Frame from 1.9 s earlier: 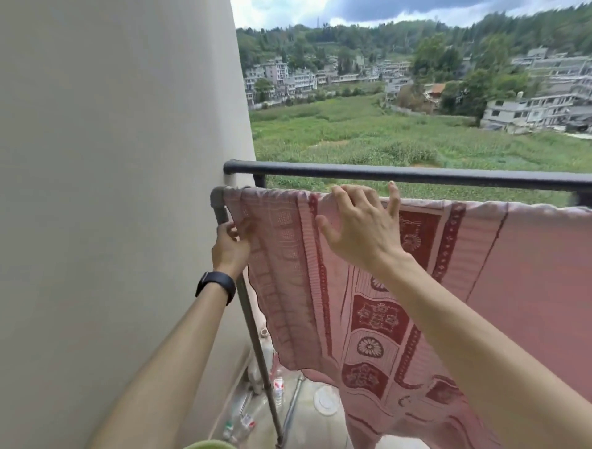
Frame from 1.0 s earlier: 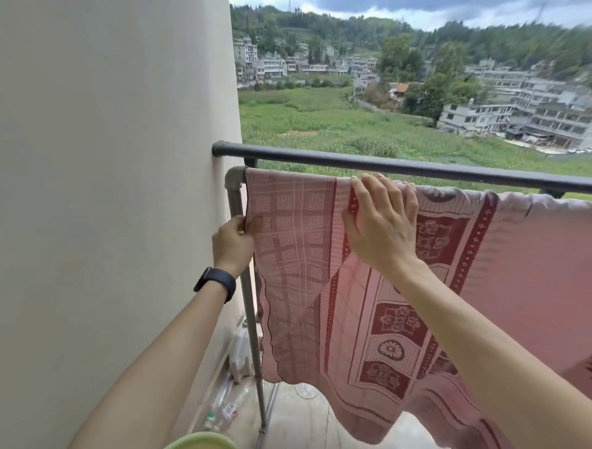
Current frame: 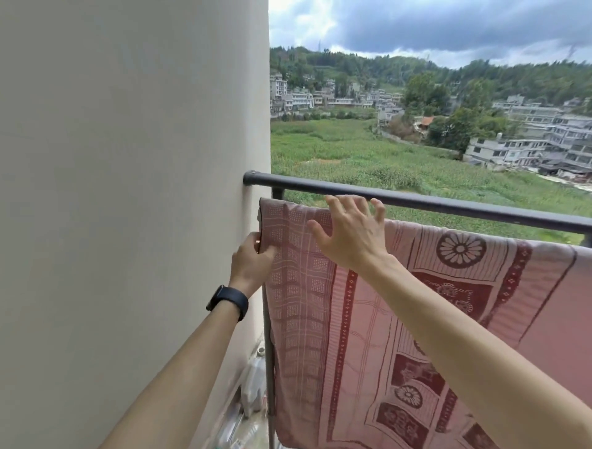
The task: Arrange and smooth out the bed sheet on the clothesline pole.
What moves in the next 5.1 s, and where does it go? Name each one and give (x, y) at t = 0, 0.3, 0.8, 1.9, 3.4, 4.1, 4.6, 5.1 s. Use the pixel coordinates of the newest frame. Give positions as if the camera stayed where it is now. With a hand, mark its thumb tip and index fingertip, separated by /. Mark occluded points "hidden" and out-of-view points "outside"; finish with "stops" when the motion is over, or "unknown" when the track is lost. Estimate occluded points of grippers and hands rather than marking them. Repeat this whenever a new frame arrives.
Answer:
pink patterned bed sheet: (444, 338) (418, 313) (416, 307) (354, 293) (490, 339) (572, 373) outside outside
left hand: (274, 241)/(274, 240) (308, 253)/(306, 240) (310, 278)/(311, 277) (273, 246)/(268, 246) (294, 190)/(285, 206) (392, 219)/(374, 220) (485, 249)/(470, 230) outside/(557, 246)
right hand: (311, 221)/(327, 197) (288, 202)/(291, 197) (310, 196)/(313, 198) (285, 193)/(288, 206) (495, 224)/(497, 237) (574, 273)/(574, 249) outside outside

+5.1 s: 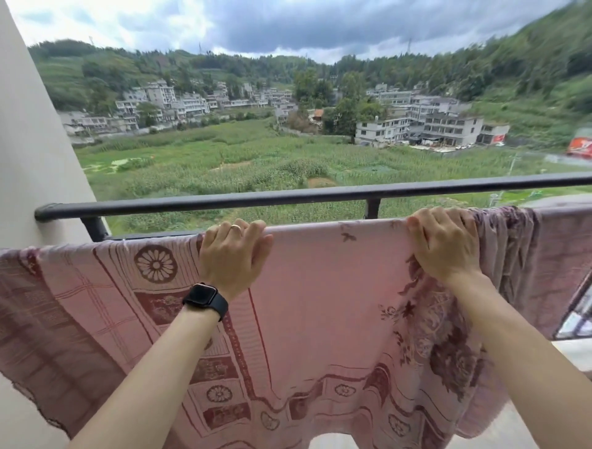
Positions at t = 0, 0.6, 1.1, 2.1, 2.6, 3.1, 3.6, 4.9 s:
pink patterned bed sheet: (328, 324) (362, 314) (434, 308) (527, 312) (574, 304) outside outside outside
left hand: (266, 233)/(254, 228) (352, 224)/(335, 234) (433, 216)/(414, 224) (514, 212)/(487, 219) outside/(587, 207) outside/(577, 215) outside outside
right hand: (416, 214)/(416, 226) (467, 213)/(461, 217) (540, 207)/(525, 212) outside outside outside outside outside

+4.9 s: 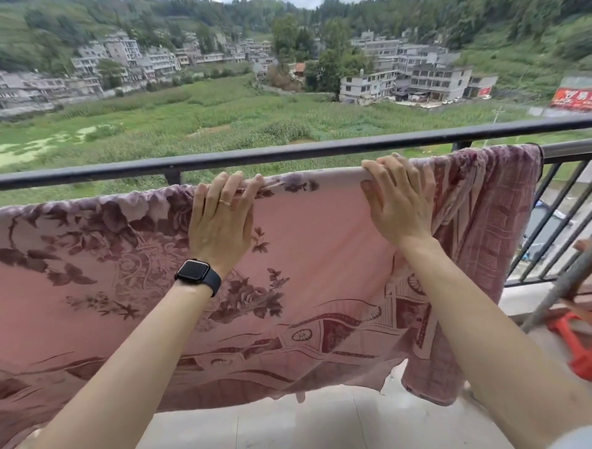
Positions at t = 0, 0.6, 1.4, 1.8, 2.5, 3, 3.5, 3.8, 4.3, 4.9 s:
pink patterned bed sheet: (245, 292) (237, 284) (392, 279) (417, 281) (463, 243) (530, 207) (571, 207) (588, 208) outside outside
left hand: (248, 203)/(251, 176) (236, 195)/(222, 180) (388, 197)/(381, 190) (483, 167)/(461, 146) (571, 158)/(553, 144) outside outside outside outside outside
right hand: (368, 182)/(371, 167) (353, 202)/(364, 171) (588, 260)/outside (587, 160)/(585, 166) outside outside outside outside outside outside

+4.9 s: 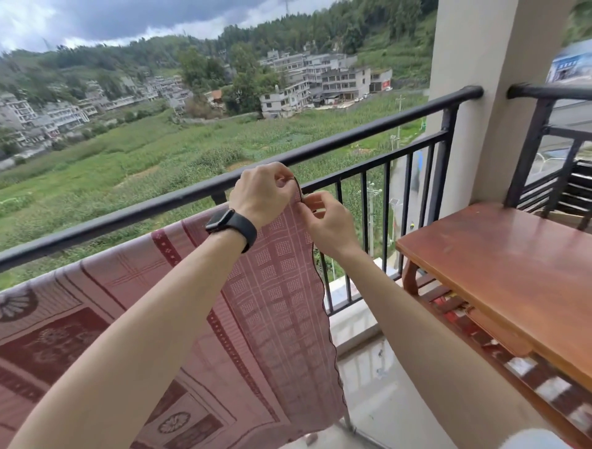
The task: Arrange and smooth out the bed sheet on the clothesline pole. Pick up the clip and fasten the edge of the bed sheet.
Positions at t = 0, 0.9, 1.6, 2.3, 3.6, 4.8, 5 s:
pink patterned bed sheet: (185, 338) (192, 334) (201, 314) (208, 310) (174, 316) (360, 322) (360, 322)
left hand: (293, 178)/(293, 175) (305, 172)/(302, 176) (310, 166)/(309, 166) (306, 172)/(306, 176) (314, 193)/(314, 173) (582, 383)/(584, 368) outside
right hand: (299, 203)/(304, 202) (307, 181)/(313, 186) (299, 190)/(300, 189) (306, 193)/(303, 201) (346, 216)/(345, 210) outside outside

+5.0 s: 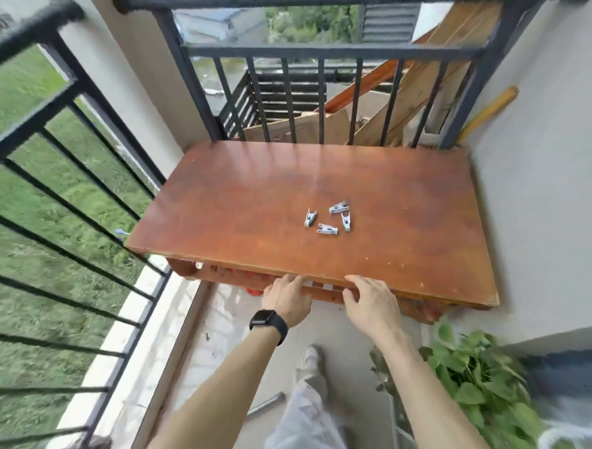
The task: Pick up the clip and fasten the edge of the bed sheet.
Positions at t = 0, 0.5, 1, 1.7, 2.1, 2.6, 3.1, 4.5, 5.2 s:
pale gray clothes clip: (310, 218) (310, 218) (308, 222) (243, 251) (164, 348) outside hidden outside (138, 427)
pale gray clothes clip: (327, 230) (327, 230) (329, 233) (259, 238) (191, 314) outside outside outside outside
left hand: (305, 295)/(306, 280) (302, 224)/(303, 218) (302, 226)/(307, 219) (255, 252)/(243, 245) (184, 325)/(175, 333) outside unknown
right hand: (347, 290)/(347, 278) (330, 227)/(328, 222) (328, 240)/(324, 235) (262, 230)/(258, 232) (195, 318)/(190, 307) outside/(8, 447) outside outside (149, 421)/(128, 422)

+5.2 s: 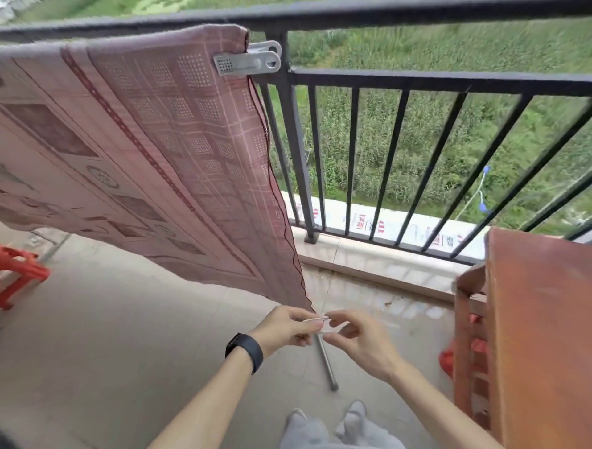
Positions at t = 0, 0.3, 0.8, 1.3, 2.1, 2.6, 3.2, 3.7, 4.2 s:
pink patterned bed sheet: (120, 162) (120, 162) (217, 231) (239, 259) (240, 261) (232, 261) (229, 258) (236, 256) (237, 254)
pale gray clothes clip: (320, 325) (329, 329) (345, 319) (324, 316) (307, 313) (311, 319) stops
left hand: (324, 324)/(325, 323) (334, 335)/(330, 326) (317, 294)/(327, 285) (324, 302)/(309, 293) (324, 303)/(314, 295) (321, 303)/(315, 302) (319, 298)/(319, 305) (318, 299)/(319, 305) (322, 303)/(319, 307)
right hand: (323, 338)/(324, 319) (336, 343)/(339, 328) (345, 329)/(350, 322) (326, 321)/(330, 317) (311, 316)/(311, 309) (314, 322)/(314, 315) stops

